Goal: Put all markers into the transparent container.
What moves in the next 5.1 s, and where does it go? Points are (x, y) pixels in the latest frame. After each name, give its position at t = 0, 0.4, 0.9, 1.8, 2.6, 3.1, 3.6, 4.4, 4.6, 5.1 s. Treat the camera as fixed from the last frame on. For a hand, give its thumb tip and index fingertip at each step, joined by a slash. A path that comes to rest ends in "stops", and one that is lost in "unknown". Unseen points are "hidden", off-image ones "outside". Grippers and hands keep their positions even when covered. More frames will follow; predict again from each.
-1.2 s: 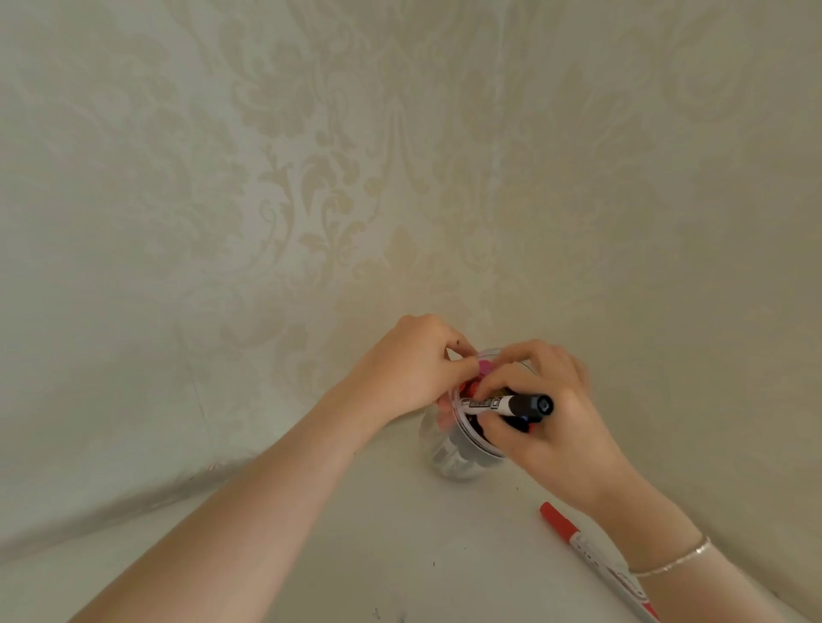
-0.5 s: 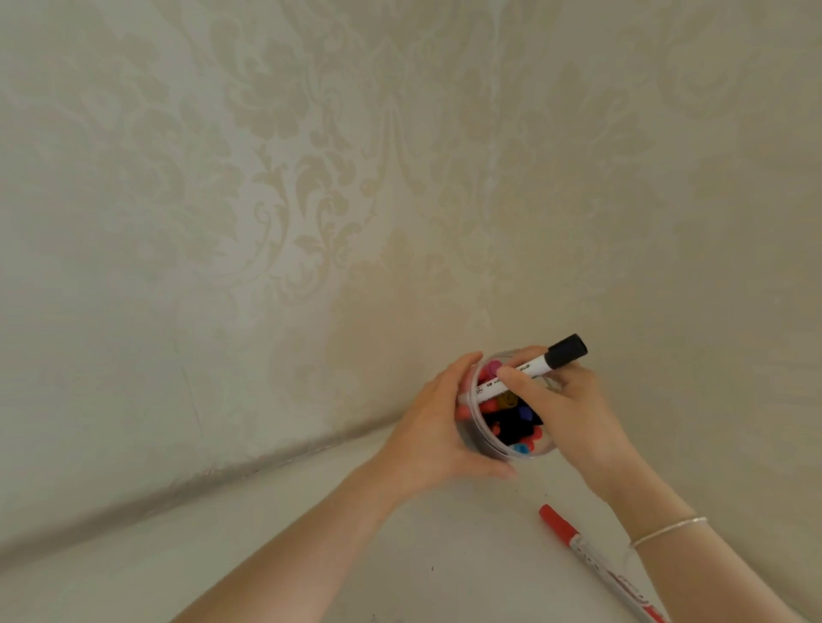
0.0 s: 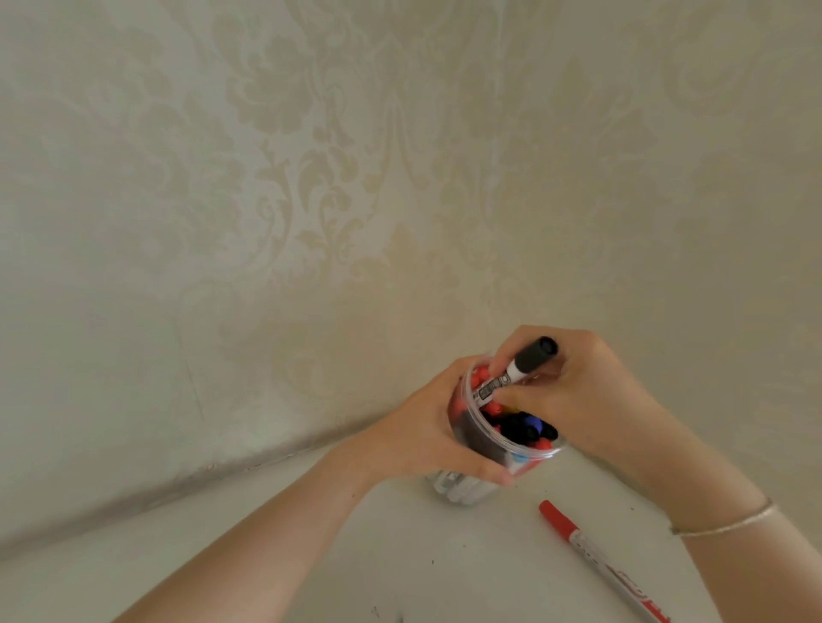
transparent plastic container: (491, 437) (486, 436) (481, 434) (482, 431) (472, 430) (457, 431) (457, 485) (462, 436) (459, 446) (442, 428)
black-capped white marker: (512, 372) (512, 366) (463, 380) hidden hidden hidden hidden hidden hidden hidden
red-capped white marker: (602, 563) (602, 563) (602, 563) (602, 563) (495, 337) (440, 359) (453, 368) (463, 365) (467, 387) (418, 388)
left hand: (501, 476)/(503, 369) (485, 480)/(488, 365) (489, 475)/(485, 362) (482, 491)/(476, 372) (475, 494)/(461, 373) (481, 481)/(454, 369) (442, 515)/(434, 384) (470, 518)/(454, 377) (465, 522)/(454, 389) (453, 507)/(439, 374)
right hand: (499, 393)/(492, 379) (497, 387)/(490, 373) (478, 378)/(475, 367) (578, 386)/(582, 383) (520, 311)/(509, 258) (486, 344)/(463, 323) (495, 359)/(478, 311) (501, 347)/(492, 306) (490, 361)/(490, 328) (450, 372)/(448, 360)

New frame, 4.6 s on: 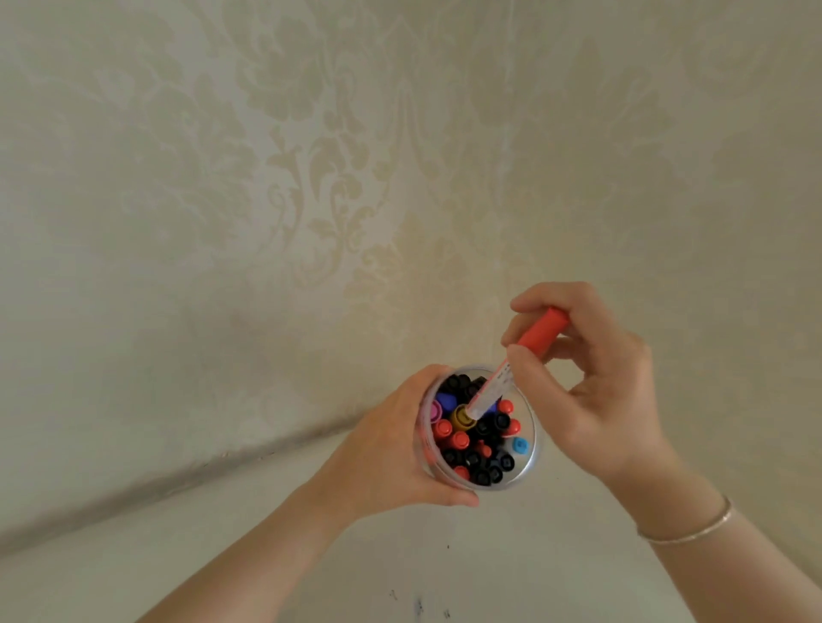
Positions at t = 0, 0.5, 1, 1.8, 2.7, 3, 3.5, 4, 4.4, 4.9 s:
transparent plastic container: (477, 432) (460, 414) (477, 421) (461, 419) (454, 405) (450, 410) (465, 410) (470, 408) (462, 404) (449, 401)
red-capped white marker: (515, 364) (462, 365) (454, 376) (424, 380) (426, 359) (428, 362) (436, 367) (438, 366) (431, 363) (425, 362)
left hand: (483, 507)/(472, 375) (471, 492)/(456, 360) (480, 492)/(475, 369) (464, 493)/(449, 363) (467, 466)/(448, 349) (472, 472)/(450, 352) (473, 477)/(461, 361) (478, 472)/(464, 356) (477, 467)/(459, 350) (470, 462)/(449, 346)
right hand: (512, 346)/(513, 312) (472, 357)/(470, 345) (477, 351)/(471, 355) (423, 365)/(425, 365) (424, 363)/(420, 369) (424, 359)/(437, 370) (451, 362)/(454, 399) (468, 369)/(447, 372) (477, 355)/(455, 354) (468, 375)/(446, 372)

